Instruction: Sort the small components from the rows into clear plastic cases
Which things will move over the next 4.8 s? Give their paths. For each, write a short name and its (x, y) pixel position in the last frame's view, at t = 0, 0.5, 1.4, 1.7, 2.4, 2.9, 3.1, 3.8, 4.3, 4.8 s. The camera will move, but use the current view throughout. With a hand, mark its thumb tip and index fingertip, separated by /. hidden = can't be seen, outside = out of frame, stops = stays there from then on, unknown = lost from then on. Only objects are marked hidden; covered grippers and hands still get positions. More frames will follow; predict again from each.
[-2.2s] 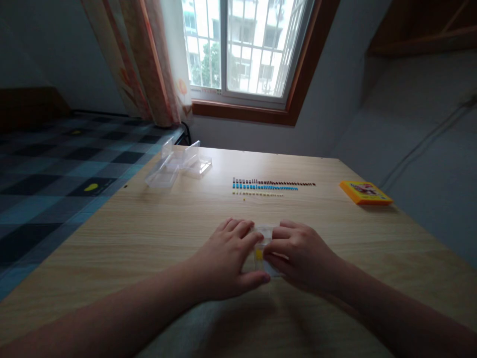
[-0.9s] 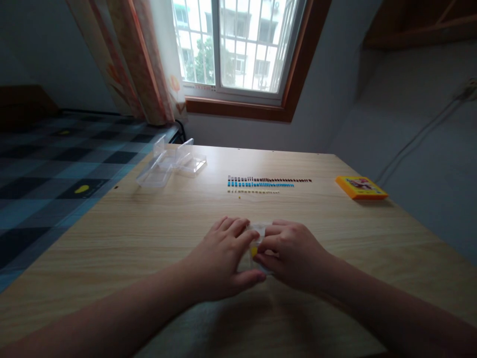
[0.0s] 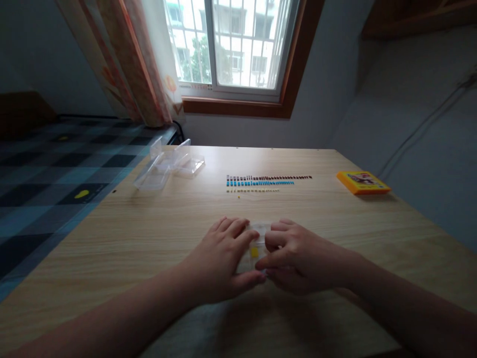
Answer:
right hand: (271, 271)/(262, 276) (269, 268)/(261, 271) (270, 256)/(265, 261) (269, 255)/(264, 259) (268, 256)/(266, 261) (270, 259)/(267, 267) (270, 260)/(267, 268) (269, 257)/(267, 263) (269, 259)/(265, 263) (269, 210)/(264, 214)

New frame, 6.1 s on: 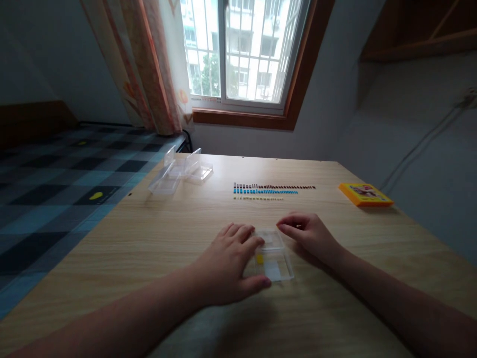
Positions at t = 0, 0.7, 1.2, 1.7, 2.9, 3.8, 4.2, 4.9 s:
right hand: (277, 226)/(275, 228) (277, 259)/(272, 265) (284, 267)/(272, 273) (282, 266)/(272, 271) (278, 265)/(272, 270) (275, 265)/(277, 274) (274, 265)/(274, 274) (287, 223)/(278, 215)

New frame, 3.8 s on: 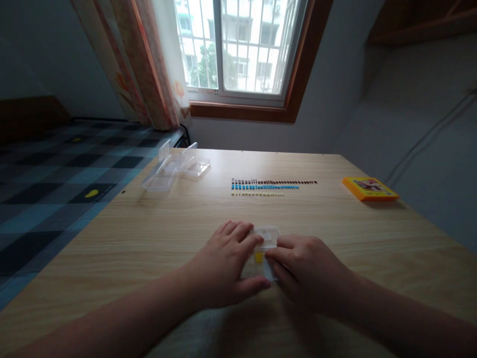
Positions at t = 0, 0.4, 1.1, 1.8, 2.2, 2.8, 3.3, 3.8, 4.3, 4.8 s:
small clear plastic case with yellow contents: (266, 256) (266, 256) (266, 256) (272, 262) (269, 264) (268, 262) (269, 262) (334, 241) (401, 217) (391, 203)
left hand: (268, 286)/(264, 245) (268, 285)/(264, 245) (266, 285)/(264, 239) (265, 281)/(282, 250) (264, 289)/(264, 267) (257, 280)/(264, 260) (248, 240)/(248, 231) (244, 223)/(242, 223) stops
right hand: (274, 264)/(277, 274) (274, 264)/(274, 273) (288, 220)/(277, 212) (286, 255)/(278, 250) (289, 282)/(278, 269) (284, 286)/(276, 271) (279, 280)/(271, 265) (335, 249)/(323, 226) (399, 226)/(389, 214) (395, 210)/(383, 200)

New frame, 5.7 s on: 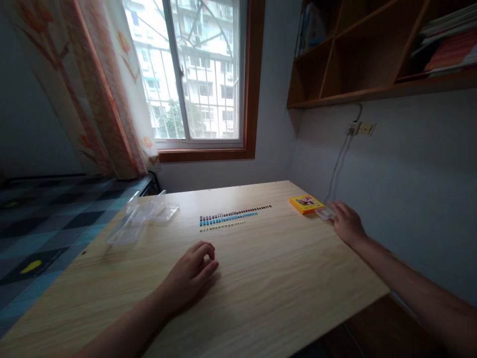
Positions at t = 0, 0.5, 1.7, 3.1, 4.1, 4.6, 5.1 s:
larger clear hinged plastic case: (125, 229) (125, 229) (125, 229) (126, 232) (199, 248) (211, 253) (218, 259)
left hand: (215, 262)/(212, 266) (216, 273)/(219, 269) (193, 242)/(183, 230) (119, 238)/(119, 226) (182, 247)/(195, 238) (192, 245)/(204, 240) (201, 248)/(213, 245)
right hand: (334, 218)/(327, 202) (293, 252)/(286, 230) (221, 264)/(216, 243) (230, 269)/(220, 252) (234, 244)/(232, 248) (230, 262)/(223, 245) (231, 272)/(220, 254)

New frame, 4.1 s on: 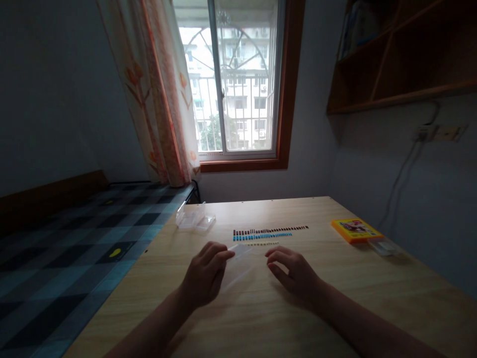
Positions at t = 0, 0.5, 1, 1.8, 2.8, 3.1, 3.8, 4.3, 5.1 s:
larger clear hinged plastic case: (237, 266) (248, 272) (255, 280) (251, 280) (253, 287) (254, 291) stops
left hand: (221, 262)/(234, 255) (231, 262)/(242, 258) (239, 267)/(250, 265) (237, 252)/(238, 249) (240, 263)/(246, 261) (241, 267)/(249, 259) (240, 268)/(247, 254) (240, 268)/(247, 257) (231, 249)/(234, 249)
right hand: (270, 266)/(268, 270) (266, 287)/(259, 266) (268, 300)/(255, 274) (263, 307)/(253, 264) (265, 295)/(254, 283) (263, 311)/(252, 279) (264, 314)/(254, 275) (263, 314)/(251, 284) (265, 315)/(252, 286)

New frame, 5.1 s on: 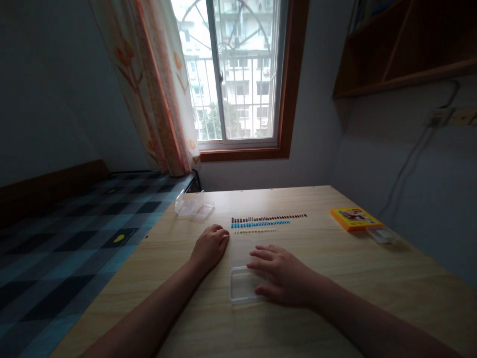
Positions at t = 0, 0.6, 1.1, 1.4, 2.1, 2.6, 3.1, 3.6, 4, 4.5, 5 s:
small olive-gold component: (231, 232) (231, 232) (231, 232) (231, 232) (231, 232) (231, 232) (231, 232) (231, 232) (247, 285) hidden hidden
left hand: (227, 236)/(231, 236) (225, 239)/(227, 240) (224, 242)/(225, 243) (227, 245)/(229, 246) (238, 282)/(243, 279) (237, 268)/(240, 259) (249, 296)/(251, 258) (250, 309)/(254, 260) (252, 314)/(255, 262) stops
right hand: (258, 296)/(246, 269) (258, 297)/(247, 269) (258, 297)/(247, 269) (259, 296)/(248, 269) (260, 294)/(249, 268) (261, 293)/(251, 268) (264, 296)/(254, 269) (262, 300)/(251, 284) (258, 310)/(248, 292) (255, 305)/(244, 286) (254, 305)/(245, 287)

